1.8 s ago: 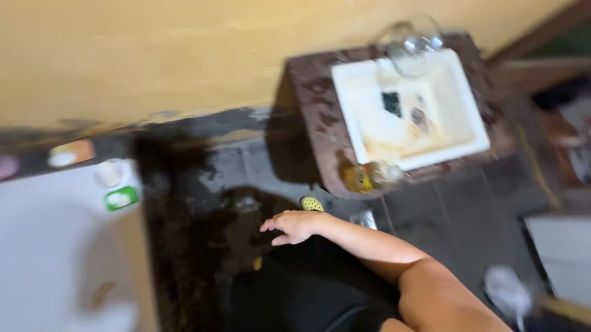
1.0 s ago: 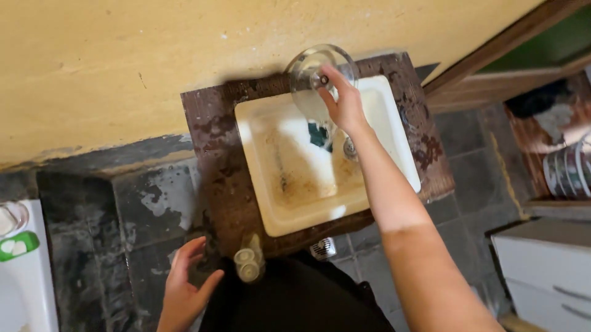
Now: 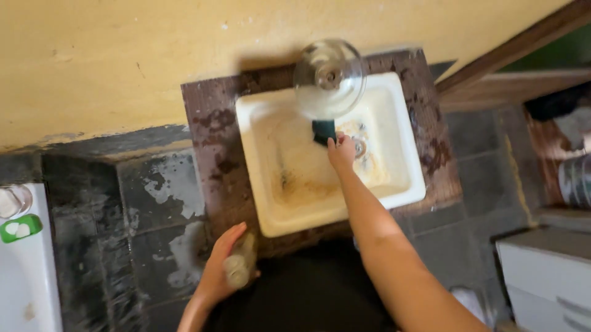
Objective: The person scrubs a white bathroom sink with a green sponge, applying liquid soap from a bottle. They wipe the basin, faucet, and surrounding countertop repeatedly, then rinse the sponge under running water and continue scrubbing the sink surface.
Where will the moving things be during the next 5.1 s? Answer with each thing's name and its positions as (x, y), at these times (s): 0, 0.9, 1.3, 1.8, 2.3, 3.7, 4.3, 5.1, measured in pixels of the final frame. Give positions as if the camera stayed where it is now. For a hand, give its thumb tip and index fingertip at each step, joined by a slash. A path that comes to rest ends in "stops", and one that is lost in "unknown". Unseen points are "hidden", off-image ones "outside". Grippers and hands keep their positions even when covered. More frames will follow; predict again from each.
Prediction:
green scouring sponge: (323, 132) (384, 159) (396, 167) (392, 173) (394, 172) (374, 173) (336, 156) (394, 50)
yellow liquid soap bottle: (241, 259) (322, 210) (315, 206) (302, 185) (301, 152) (219, 204) (220, 211) (223, 214)
left hand: (259, 274)/(244, 229) (324, 213)/(303, 208) (311, 197)/(305, 185) (312, 166)/(309, 153) (310, 146)/(305, 123) (231, 193)/(187, 212) (251, 208)/(195, 230) (274, 240)/(257, 238)
right hand: (330, 139)/(339, 139) (369, 170)/(370, 171) (370, 169)/(364, 172) (365, 174)/(369, 187) (364, 169)/(379, 188) (358, 173)/(352, 169) (318, 150)/(316, 146) (359, 64)/(359, 59)

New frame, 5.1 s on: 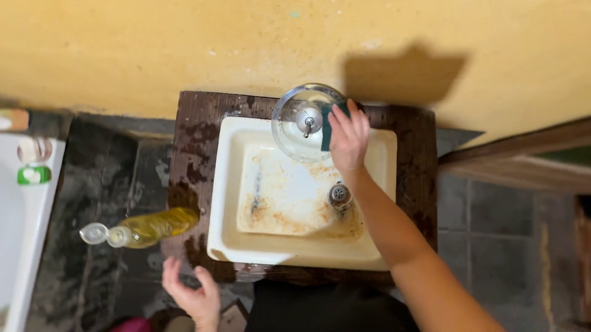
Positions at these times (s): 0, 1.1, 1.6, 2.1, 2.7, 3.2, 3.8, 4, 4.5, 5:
green scouring sponge: (331, 124) (345, 122) (315, 150) (339, 124) (280, 140) (299, 151) (275, 116) (289, 152) (295, 98) (286, 109)
left hand: (194, 269)/(176, 262) (186, 258)/(170, 246) (182, 262)/(167, 253) (182, 264)/(167, 252) (183, 271)/(168, 260) (174, 277)/(159, 268) (190, 269)/(177, 258) (209, 261)/(197, 247) (213, 287)/(199, 278) (198, 293)/(181, 287)
right hand: (330, 120)/(330, 115) (292, 140)/(336, 114) (269, 172)/(312, 140) (300, 142)/(338, 112) (264, 164)/(277, 129) (281, 180)/(288, 149) (250, 148)/(260, 111) (280, 177)/(279, 144) (316, 97)/(287, 101) (284, 114)/(275, 103)

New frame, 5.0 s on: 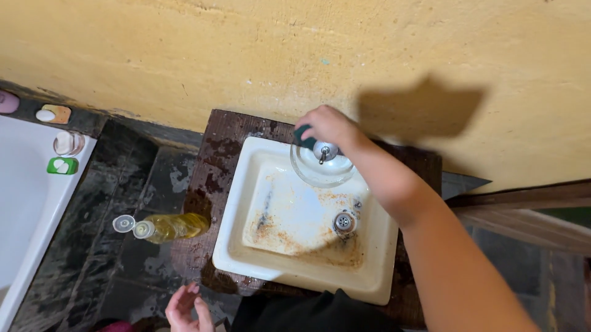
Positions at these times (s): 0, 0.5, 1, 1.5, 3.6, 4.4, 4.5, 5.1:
green scouring sponge: (304, 136) (350, 160) (310, 136) (304, 139) (323, 213) (332, 149) (332, 145) (311, 151)
left hand: (197, 298)/(182, 289) (193, 301)/(180, 291) (182, 307)/(169, 306) (181, 311)/(165, 309) unknown
right hand: (301, 141)/(294, 131) (351, 154)/(359, 151) (313, 147)/(314, 138) (308, 151)/(309, 141) (323, 203)/(324, 205) (338, 170)/(327, 147) (337, 170)/(327, 148) (312, 153)/(306, 151)

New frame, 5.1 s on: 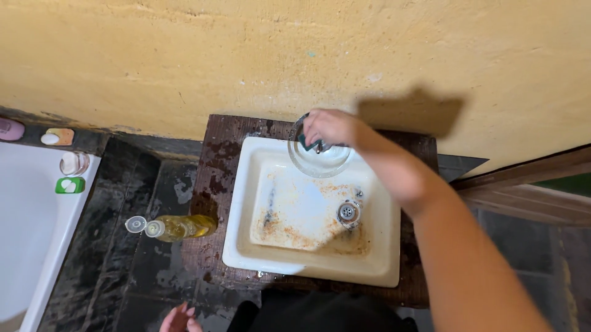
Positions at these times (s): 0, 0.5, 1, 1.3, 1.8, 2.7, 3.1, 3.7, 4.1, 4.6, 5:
green scouring sponge: (310, 142) (329, 129) (293, 135) (309, 152) (295, 150) (332, 122) (301, 160) (292, 180) (285, 206) (311, 207) (314, 166)
left hand: (189, 313)/(173, 308) (183, 317)/(166, 311) (183, 319)/(167, 311) outside/(162, 317) (181, 331)/(165, 324) (182, 318)/(168, 313) (188, 310)/(175, 305) (202, 293)/(196, 283) (286, 207)/(287, 193) (318, 220)/(305, 212) (314, 180)/(317, 165)
right hand: (311, 143)/(305, 142) (324, 130)/(327, 130) (286, 161)/(291, 142) (321, 173)/(305, 157) (320, 176)/(296, 154) (334, 134)/(330, 132) (323, 178)/(298, 161) (315, 196)/(292, 181) (291, 220)/(291, 208) (319, 201)/(323, 198) (325, 174)/(333, 173)

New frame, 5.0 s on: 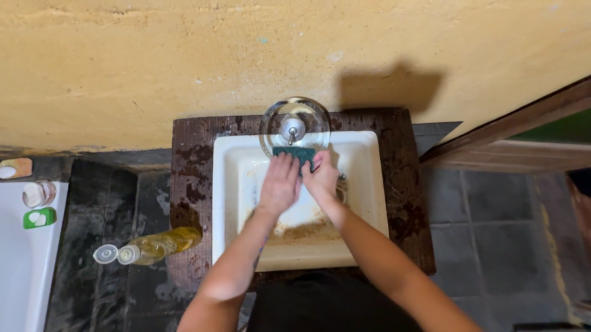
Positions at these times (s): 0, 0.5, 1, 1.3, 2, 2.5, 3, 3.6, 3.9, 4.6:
left hand: (296, 171)/(297, 155) (288, 171)/(294, 155) (286, 166)/(293, 152) (286, 162)/(292, 150) (288, 167)/(294, 153) (286, 167)/(293, 154) (285, 172)/(293, 159) (285, 170)/(294, 157) (287, 167)/(294, 155) (288, 166)/(294, 154)
right hand: (307, 163)/(315, 160) (296, 169)/(291, 153) (298, 164)/(292, 152) (296, 158)/(292, 150) (297, 160)/(293, 153) (296, 159)/(291, 155) (297, 165)/(292, 159) (295, 165)/(292, 157) (299, 161)/(293, 154) (301, 164)/(299, 153)

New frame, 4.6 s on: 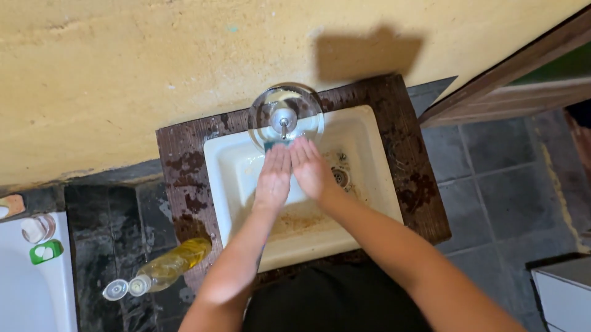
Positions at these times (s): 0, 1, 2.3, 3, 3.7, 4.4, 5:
green scouring sponge: (284, 146) (282, 137) (283, 140) (277, 137) (302, 163) (299, 146) (305, 138)
left hand: (283, 161)/(287, 148) (283, 158)/(287, 144) (297, 158)/(297, 142) (286, 157)/(289, 142) (290, 173)/(289, 173) (252, 113)/(258, 116) (257, 110)/(250, 111)
right hand: (296, 157)/(292, 146) (292, 150)/(292, 140) (297, 142)/(296, 137) (296, 147)/(291, 139) (311, 153)/(312, 150) (300, 130)/(296, 135) (296, 126)/(285, 128)

